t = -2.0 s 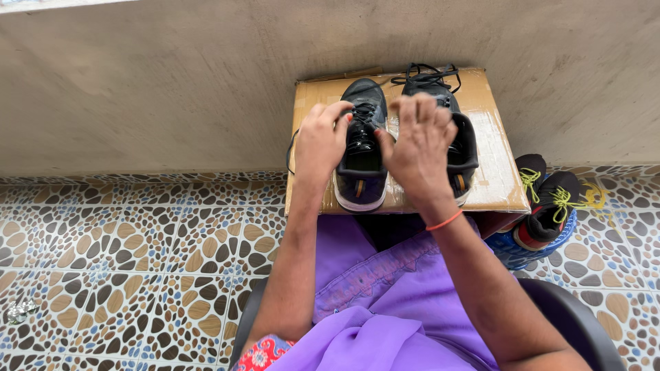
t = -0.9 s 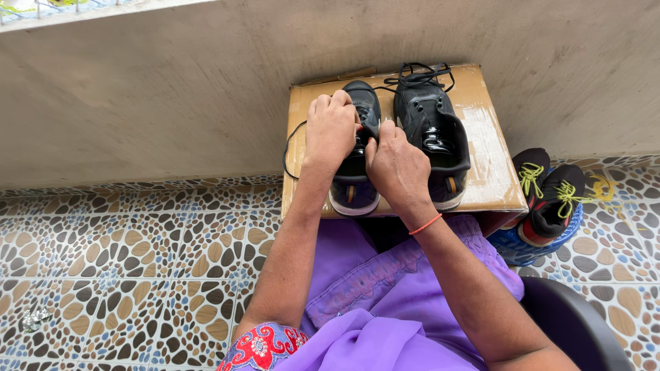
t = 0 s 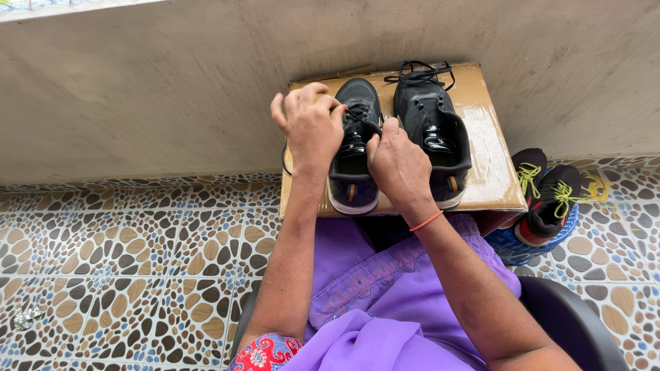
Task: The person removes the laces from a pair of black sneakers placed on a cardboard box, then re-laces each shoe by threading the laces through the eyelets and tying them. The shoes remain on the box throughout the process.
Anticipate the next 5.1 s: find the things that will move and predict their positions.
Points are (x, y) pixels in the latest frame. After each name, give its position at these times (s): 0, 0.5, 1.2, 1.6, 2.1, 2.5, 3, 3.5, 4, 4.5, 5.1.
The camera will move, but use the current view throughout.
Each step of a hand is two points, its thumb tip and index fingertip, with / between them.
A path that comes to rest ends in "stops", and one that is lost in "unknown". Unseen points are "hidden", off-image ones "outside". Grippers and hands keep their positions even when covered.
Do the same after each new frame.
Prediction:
left hand: (345, 109)/(339, 109) (358, 130)/(353, 130) (336, 120)/(331, 118) (363, 137)/(360, 133) (367, 132)/(362, 129) (341, 120)/(331, 110) (353, 135)/(350, 135) (348, 132)/(325, 119) (332, 127)/(325, 134) stops
right hand: (375, 135)/(389, 137) (373, 137)/(387, 138) (373, 138)/(388, 139) (373, 137)/(388, 137) (374, 138)/(388, 137) (374, 137)/(387, 137) (372, 138)/(386, 137) (371, 138)/(386, 134) (353, 126)/(357, 122) (361, 105)/(367, 100) (354, 119)/(361, 109)

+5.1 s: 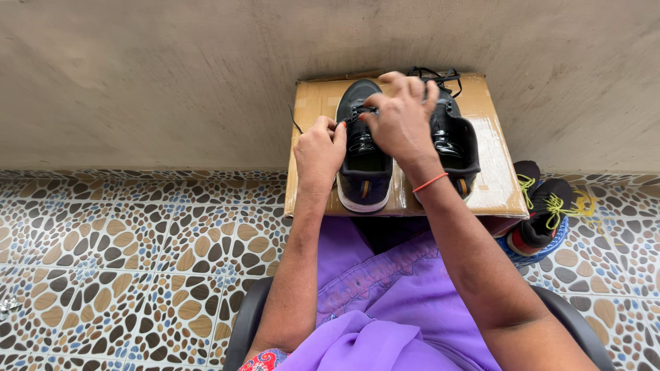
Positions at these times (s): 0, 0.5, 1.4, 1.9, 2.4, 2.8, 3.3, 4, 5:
black shoelace: (360, 113) (358, 114) (368, 114) (362, 113) (361, 111) (365, 118) (376, 114) stops
left hand: (343, 123)/(336, 130) (340, 122)/(333, 130) (342, 122)/(334, 130) (342, 122)/(335, 130) (343, 121)/(336, 128) (351, 130)/(353, 108) (373, 120)/(365, 117) (357, 107)/(357, 103) (371, 122)/(367, 121)
right hand: (365, 117)/(372, 108) (360, 118)/(364, 113) (382, 115)/(392, 110) (368, 119)/(377, 114) (367, 117)/(379, 104) (376, 142)/(392, 117) (385, 131)/(409, 119) (388, 133)/(410, 118) (381, 134)/(397, 124)

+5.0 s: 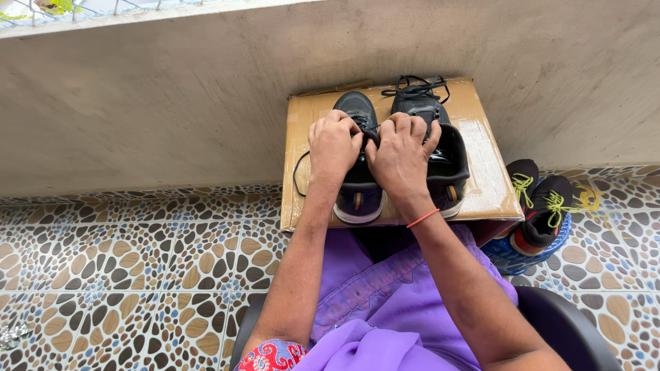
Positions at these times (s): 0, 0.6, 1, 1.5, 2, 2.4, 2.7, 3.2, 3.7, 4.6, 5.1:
left hand: (359, 135)/(356, 133) (362, 141)/(357, 137) (332, 126)/(326, 120) (337, 121)/(334, 125) (357, 139)/(355, 139) (361, 139)/(357, 135) (356, 134)/(350, 129) (348, 125)/(340, 120) (353, 141)/(346, 142) (365, 142)/(363, 137) (335, 111)/(332, 109)

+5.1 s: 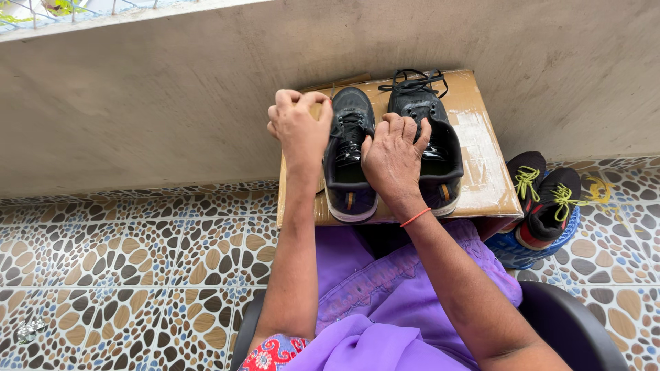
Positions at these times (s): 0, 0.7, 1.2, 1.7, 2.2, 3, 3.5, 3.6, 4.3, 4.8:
left hand: (329, 106)/(326, 104) (342, 139)/(331, 117) (333, 133)/(312, 123) (331, 131)/(312, 124) (334, 132)/(314, 123) (336, 131)/(317, 118) stops
right hand: (367, 139)/(384, 130) (351, 135)/(351, 128) (357, 125)/(358, 121) (364, 112)/(369, 104) (350, 124)/(354, 118) (353, 123)/(358, 114) (347, 129)/(353, 122) (348, 127)/(352, 125) (371, 115)/(376, 111) (378, 110)/(382, 108)

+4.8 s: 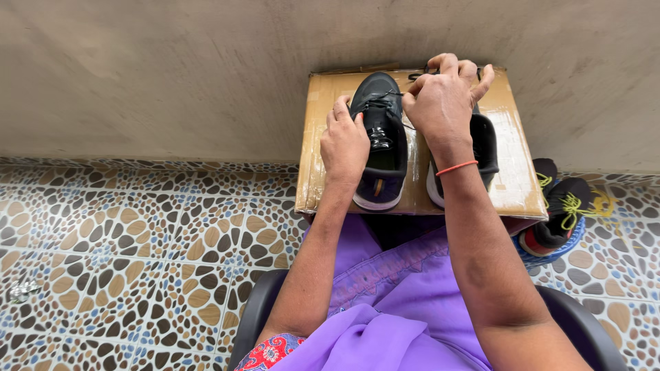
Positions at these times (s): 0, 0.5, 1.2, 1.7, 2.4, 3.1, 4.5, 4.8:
left hand: (361, 115)/(345, 98) (376, 113)/(375, 106) (374, 94)/(377, 86) (380, 104)/(381, 101) (372, 90)/(373, 93) (384, 104)/(386, 95) (378, 100)/(376, 93) (387, 110)/(404, 93)
right hand: (408, 97)/(413, 96) (385, 134)/(405, 125) (397, 131)/(412, 129) stops

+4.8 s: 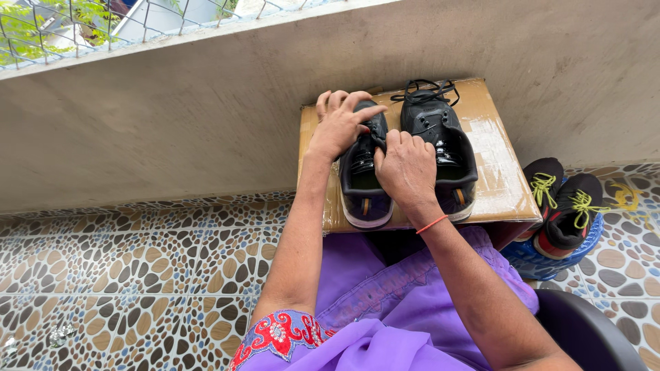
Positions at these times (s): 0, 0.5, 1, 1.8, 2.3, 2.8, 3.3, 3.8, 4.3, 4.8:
black shoelace: (369, 130) (367, 130) (366, 127) (349, 123) (343, 131) (347, 125) (346, 129) (340, 129) stops
left hand: (368, 132)/(382, 114) (368, 128)/(369, 122) (364, 120)/(365, 118) (361, 138)/(339, 130) (344, 139)/(335, 139) (345, 144)/(336, 128) (348, 152)/(345, 140) (356, 153)/(330, 132) (353, 150)/(326, 134) (351, 148)/(325, 134)
right hand: (379, 149)/(393, 147) (377, 150)/(392, 147) (379, 148)/(393, 145) (371, 141)/(378, 128) (361, 133)/(361, 126) (365, 124)/(362, 113) (363, 123)/(368, 117) (356, 135)/(356, 129) stops

